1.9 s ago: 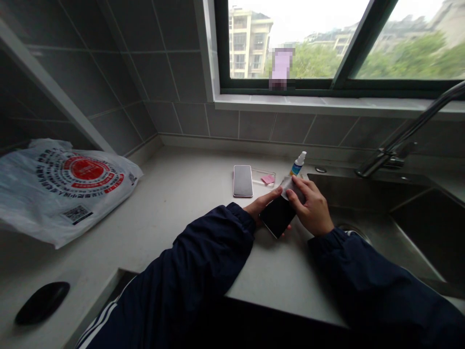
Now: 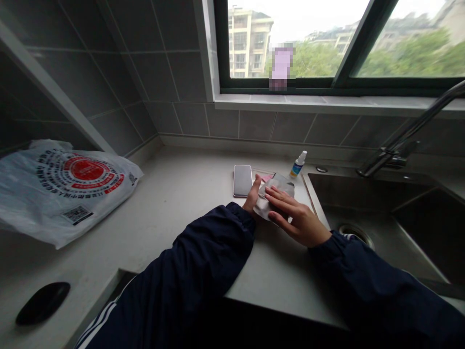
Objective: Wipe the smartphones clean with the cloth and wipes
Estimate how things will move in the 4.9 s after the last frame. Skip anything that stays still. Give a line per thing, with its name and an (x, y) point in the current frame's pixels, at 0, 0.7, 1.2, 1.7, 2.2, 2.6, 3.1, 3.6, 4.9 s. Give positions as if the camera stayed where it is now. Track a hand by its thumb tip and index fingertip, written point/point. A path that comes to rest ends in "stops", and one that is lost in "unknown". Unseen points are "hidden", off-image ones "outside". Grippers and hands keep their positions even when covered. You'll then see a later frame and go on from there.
white smartphone with black screen: (277, 195) (269, 190) (272, 187) (271, 185) (268, 182) (272, 180) (285, 177) (263, 188) (261, 189)
light gray cleaning cloth: (268, 199) (266, 199) (268, 198) (268, 198) (270, 196) (282, 192) (295, 201) (281, 214) (266, 204)
left hand: (258, 176)/(287, 185) (251, 170)/(271, 179) (255, 173)/(274, 185) (254, 173)/(277, 178) (252, 171)/(276, 173) (251, 171)/(265, 168) (276, 184)/(265, 175) (269, 175)/(270, 175) (245, 171)/(272, 178)
right hand: (272, 214)/(263, 195) (270, 214)/(263, 199) (270, 215)/(264, 193) (271, 215)/(263, 194) (275, 214)/(264, 193) (285, 203)/(279, 183) (301, 184)/(302, 180) (286, 193)/(275, 192) (266, 223)/(257, 201)

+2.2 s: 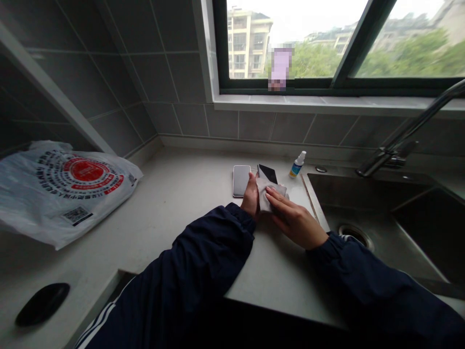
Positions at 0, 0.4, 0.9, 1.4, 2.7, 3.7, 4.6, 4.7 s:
white smartphone with black screen: (267, 182) (271, 180) (284, 177) (262, 188) (260, 189) (274, 213) (275, 221) (275, 221)
light gray cleaning cloth: (269, 196) (281, 193) (294, 202) (280, 214) (265, 204) (276, 196) (279, 190) (278, 189)
left hand: (251, 171)/(275, 173) (250, 172)/(265, 168) (275, 184)/(264, 175) (268, 176)/(269, 175) (244, 172)/(271, 178) (260, 178)/(285, 187) (267, 182)/(287, 184) (269, 182)/(288, 183)
right hand: (274, 214)/(263, 194) (284, 203)/(278, 183) (300, 184)/(301, 180) (285, 193)/(274, 193) (266, 223)/(256, 202) (266, 219)/(262, 191) (268, 214)/(267, 185) (268, 213)/(269, 184)

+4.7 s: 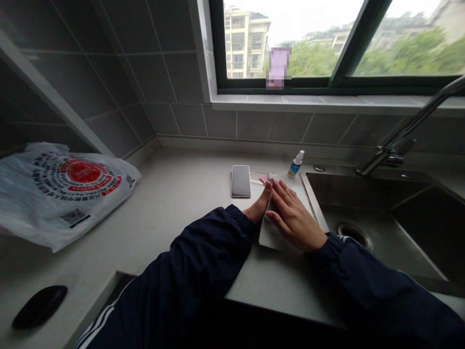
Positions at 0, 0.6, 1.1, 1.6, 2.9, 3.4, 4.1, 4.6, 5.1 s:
white smartphone with black screen: (273, 221) (271, 209) (264, 194) (259, 190) (272, 213) (270, 218) (270, 210) (269, 204) (260, 190)
light gray cleaning cloth: (276, 188) (272, 206) (266, 207) (259, 208) (271, 197) (269, 199) (271, 196) (270, 199) (265, 205)
left hand: (267, 182)/(287, 182) (256, 178)/(283, 180) (246, 175)/(276, 179) (240, 175)/(271, 181) (261, 177)/(282, 174) (266, 181)/(287, 179) (257, 177)/(284, 189) (254, 175)/(279, 181) (242, 173)/(269, 176)
right hand: (266, 213)/(268, 183) (270, 208)/(266, 188) (269, 219)/(258, 208) (267, 232)/(254, 221) (269, 208)/(272, 181) (267, 212)/(268, 184) (265, 221)/(256, 199) (266, 222)/(255, 202) (263, 236)/(255, 221)

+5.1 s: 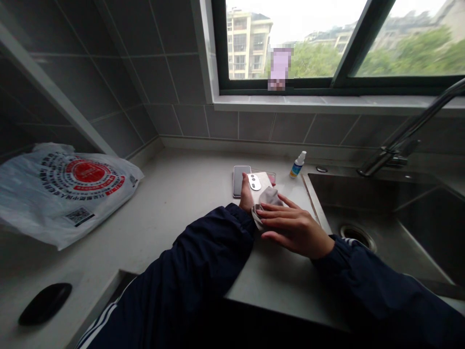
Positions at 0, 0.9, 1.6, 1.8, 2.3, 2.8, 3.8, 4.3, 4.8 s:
white smartphone with black screen: (262, 190) (262, 187) (264, 181) (265, 183) (266, 189) (282, 209) (278, 205) (278, 213) (278, 214)
light gray cleaning cloth: (267, 206) (275, 197) (279, 208) (279, 211) (292, 206) (313, 177) (279, 198) (282, 181) (282, 183)
left hand: (243, 174)/(271, 176) (245, 173)/(270, 180) (249, 174)/(274, 172) (249, 175)/(278, 175) (248, 177)/(277, 178) (271, 187)/(303, 207) (279, 193)/(287, 194) (273, 182)/(291, 181) (272, 180)/(296, 186)
right hand: (265, 236)/(256, 222) (281, 207)/(272, 190) (282, 194)/(276, 194) (277, 197)/(275, 201) (293, 186)/(291, 194) (312, 181)/(309, 166) (286, 198)/(276, 193) (278, 201)/(278, 179) (276, 203)/(274, 182)

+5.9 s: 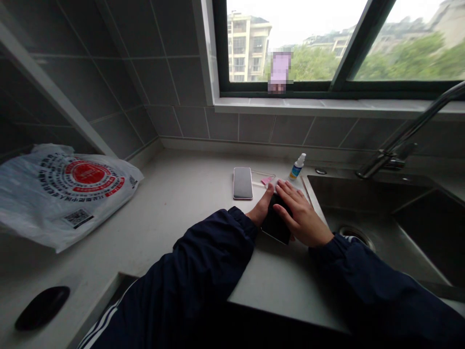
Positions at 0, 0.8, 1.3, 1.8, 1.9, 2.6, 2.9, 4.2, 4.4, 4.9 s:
white smartphone with black screen: (278, 216) (276, 215) (275, 197) (269, 194) (269, 194) (268, 193) (275, 203) (282, 209) stops
light gray cleaning cloth: (282, 184) (282, 190) (271, 199) (268, 212) (268, 213) (269, 206) (279, 189) (301, 196) stops
left hand: (271, 184)/(296, 192) (266, 183)/(294, 187) (255, 180)/(288, 188) (248, 179)/(282, 189) (248, 179)/(282, 189) (248, 179)/(280, 183) (258, 180)/(288, 184) (276, 183)/(303, 200) stops
right hand: (275, 206)/(273, 185) (273, 209)/(270, 188) (270, 222)/(260, 203) (271, 232)/(258, 221) (271, 230)/(259, 221) (278, 213)/(268, 211) (280, 204)/(272, 193) (306, 183)/(289, 184) (302, 185)/(290, 181) (300, 183)/(287, 182)

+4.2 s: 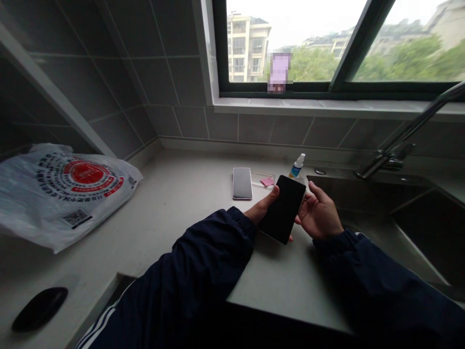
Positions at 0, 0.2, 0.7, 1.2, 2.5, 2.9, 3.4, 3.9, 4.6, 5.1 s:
white smartphone with black screen: (282, 209) (281, 209) (280, 208) (280, 208) (277, 207) (277, 207) (275, 205) (277, 207) (277, 207) (274, 204)
light gray cleaning cloth: (300, 197) (304, 198) (303, 197) (302, 198) (295, 195) (295, 198) (290, 194) (293, 195) (293, 193) (286, 193)
left hand: (276, 183)/(302, 201) (275, 183)/(302, 204) (274, 183)/(302, 202) (274, 182)/(301, 202) (268, 179)/(300, 201) (271, 179)/(300, 201) (262, 181)/(294, 194) (268, 181)/(298, 200) (269, 181)/(298, 201) (263, 180)/(293, 197)
right hand: (306, 184)/(289, 184) (301, 186)/(290, 181) (299, 183)/(287, 182) (298, 185)/(286, 186) (300, 185)/(287, 189) (299, 186)/(286, 189) (289, 192)/(280, 195) (296, 188)/(286, 187) (297, 187)/(286, 185) (288, 194)/(278, 193)

